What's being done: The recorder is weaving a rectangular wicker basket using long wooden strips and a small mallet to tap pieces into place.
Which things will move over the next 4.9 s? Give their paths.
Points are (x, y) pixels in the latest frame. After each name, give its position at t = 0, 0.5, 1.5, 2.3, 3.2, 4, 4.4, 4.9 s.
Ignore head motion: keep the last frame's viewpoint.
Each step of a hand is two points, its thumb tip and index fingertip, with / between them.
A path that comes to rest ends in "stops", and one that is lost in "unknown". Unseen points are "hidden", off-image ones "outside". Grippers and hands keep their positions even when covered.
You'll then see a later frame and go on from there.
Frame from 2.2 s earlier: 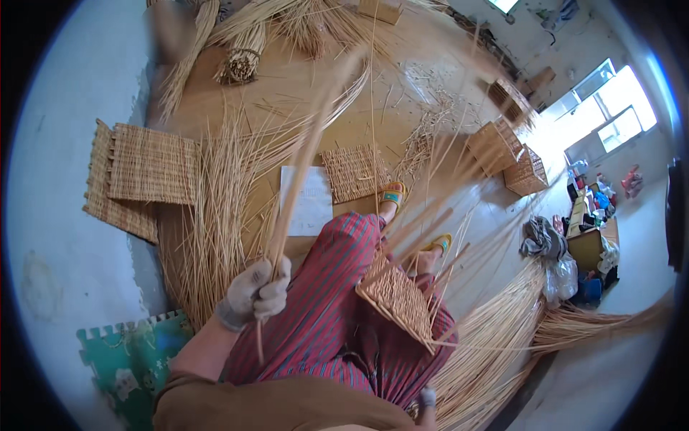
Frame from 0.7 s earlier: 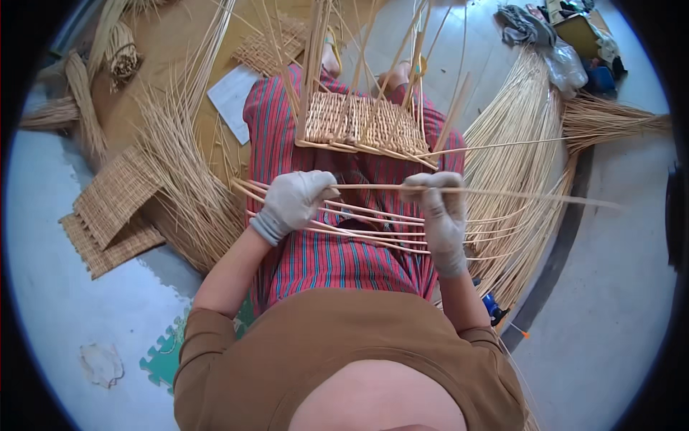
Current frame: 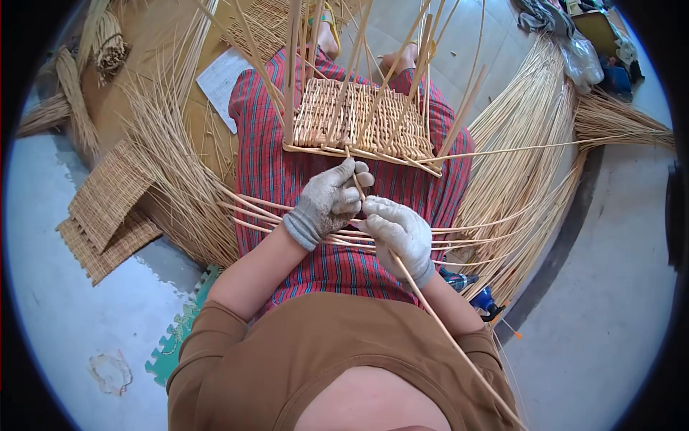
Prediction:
unfinished rectangular wicker basket: (361, 120) (358, 118) (381, 122) (364, 125) (352, 138) (372, 134) (369, 128) (358, 129)
long wicker strand: (415, 289) (428, 281) (453, 139) (450, 188) (492, 164) (492, 164) (492, 164) hidden
left hand: (344, 158)/(362, 170) (338, 140)/(358, 156) (365, 147)/(378, 105) (367, 122)/(398, 87) (371, 132)/(410, 95) (378, 164)/(406, 144) (379, 159)/(400, 148) (378, 144)/(394, 129)
right hand: (364, 227)/(371, 222) (361, 202)/(364, 198) (470, 117)/(516, 112) (451, 185)/(461, 198) (433, 216)/(439, 218) (447, 194)/(448, 182) (433, 96)/(457, 58) (415, 167)/(434, 130)

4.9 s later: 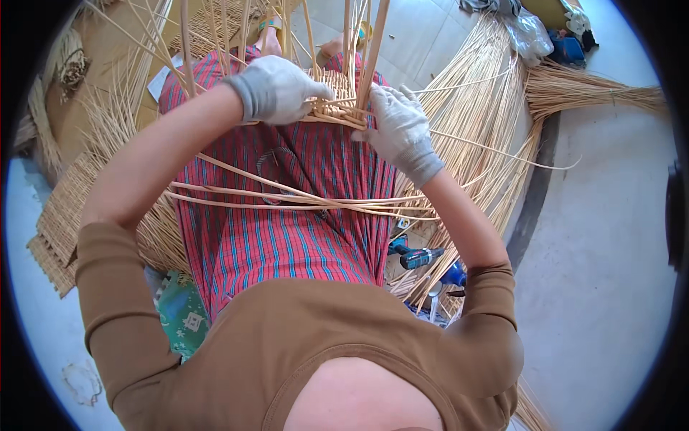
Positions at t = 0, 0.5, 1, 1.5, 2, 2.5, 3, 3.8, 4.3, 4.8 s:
unfinished rectangular wicker basket: (291, 95) (276, 89) (266, 87) (262, 90) (254, 89) (253, 87) (265, 83) (266, 85) (262, 81) (274, 75)
long wicker strand: hidden hidden hidden hidden hidden (296, 189) (407, 141) hidden hidden hidden
left hand: (312, 108)/(328, 94) (327, 94)/(326, 73) (324, 96)/(317, 79) (372, 56)/(355, 63) (371, 59)/(350, 70) (369, 63)/(349, 78) (356, 56)/(345, 69) (341, 77)/(349, 73) (350, 101)/(350, 77) (345, 99)/(340, 78)
right hand: (352, 126)/(365, 87) (350, 104)/(365, 89) (344, 98)/(358, 84) (347, 94)/(359, 81) (342, 117)/(348, 103) (299, 207)/(299, 198) (419, 155)/(398, 132) (359, 95)/(363, 83) (364, 109)/(363, 99) (370, 100)/(380, 72)

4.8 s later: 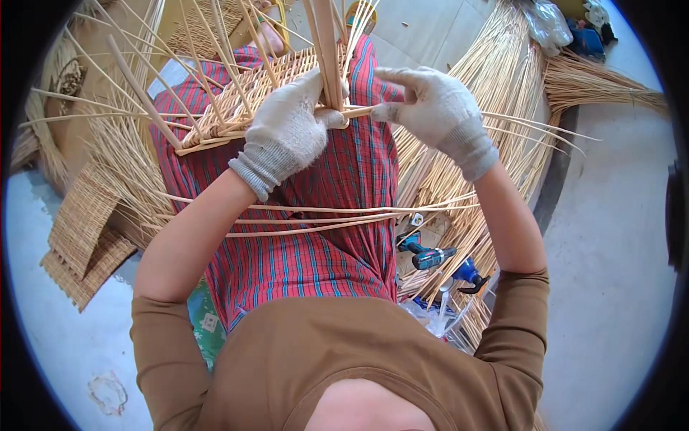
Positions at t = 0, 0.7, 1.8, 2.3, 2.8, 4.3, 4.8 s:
unfinished rectangular wicker basket: (264, 95) (256, 100) (317, 111) (300, 110) (300, 116) (294, 113) (293, 115)
left hand: (345, 117)/(338, 94) (337, 115)/(335, 95) (263, 155)/(260, 139) (246, 135)/(239, 126) (253, 134)/(245, 126) (264, 125)/(238, 134) (260, 125)/(235, 133)
right hand: (373, 116)/(385, 79) (335, 68)/(315, 4) (387, 148)/(398, 133) (376, 118)/(410, 77) (480, 44)/(602, 91) (319, 174)/(310, 153) (403, 123)/(406, 130)

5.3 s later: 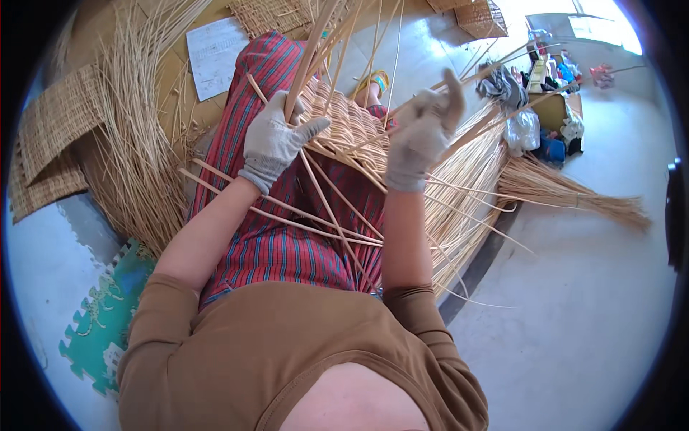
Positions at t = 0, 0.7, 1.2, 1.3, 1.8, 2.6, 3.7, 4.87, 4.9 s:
left hand: (327, 124)/(295, 117) (303, 140)/(330, 115) (324, 148)/(352, 128) (325, 148)/(353, 127) (321, 147)/(340, 135) (325, 159)/(345, 135) (343, 161)/(359, 148) (363, 167)/(382, 155) (363, 167)/(382, 156)
right hand: (436, 101)/(451, 81) (355, 8)/(340, 10) (367, 117)/(373, 127) (366, 144)/(379, 148) (323, 246)/(317, 220) (380, 42)/(375, 48) (400, 195)/(378, 201) (405, 50)/(402, 58) (404, 52)/(400, 61)

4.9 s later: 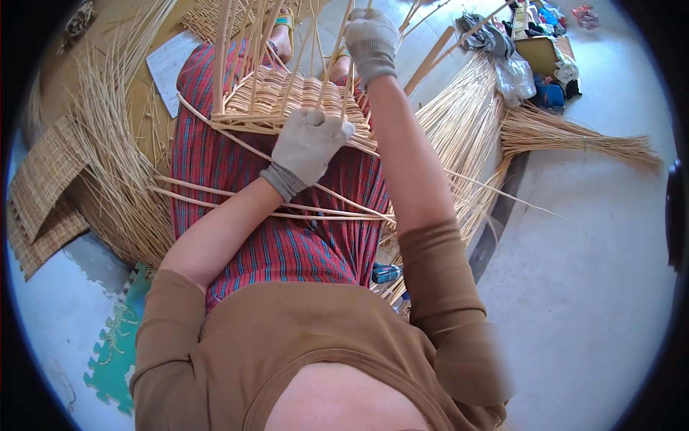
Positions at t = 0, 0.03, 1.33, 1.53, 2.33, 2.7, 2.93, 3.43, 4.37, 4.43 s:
unfinished rectangular wicker basket: (296, 102) (295, 103) (272, 97) (273, 102) (280, 100) (277, 96) (277, 95) (305, 143) (307, 108) (307, 110)
left hand: (333, 144)/(351, 127) (333, 144)/(350, 128) (307, 109)/(324, 88) (309, 113)/(320, 95) (353, 126)/(354, 107) (347, 134)/(346, 104) (354, 120)/(341, 100) (284, 226)/(284, 208) (254, 120)/(248, 113) (255, 118)/(248, 113)
right hand: (353, 13)/(354, 22) (352, 15)/(353, 26) (338, 88)/(363, 70) (345, 125)/(367, 111) (376, 137)/(364, 126) (345, 104)/(367, 34) (357, 100)/(383, 38) (381, 160)/(391, 153) (402, 87)/(459, 65) (431, 87)/(479, 74)

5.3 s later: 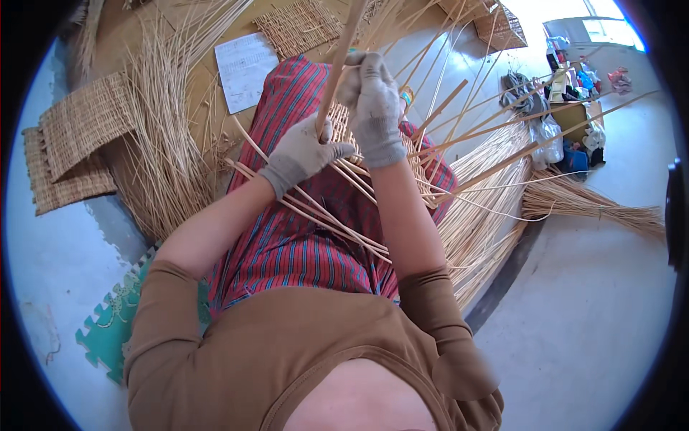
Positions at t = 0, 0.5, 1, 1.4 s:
right hand: (377, 63)/(354, 64) (418, 178)/(431, 173) (481, 136)/(559, 130) (548, 175)/(594, 194)

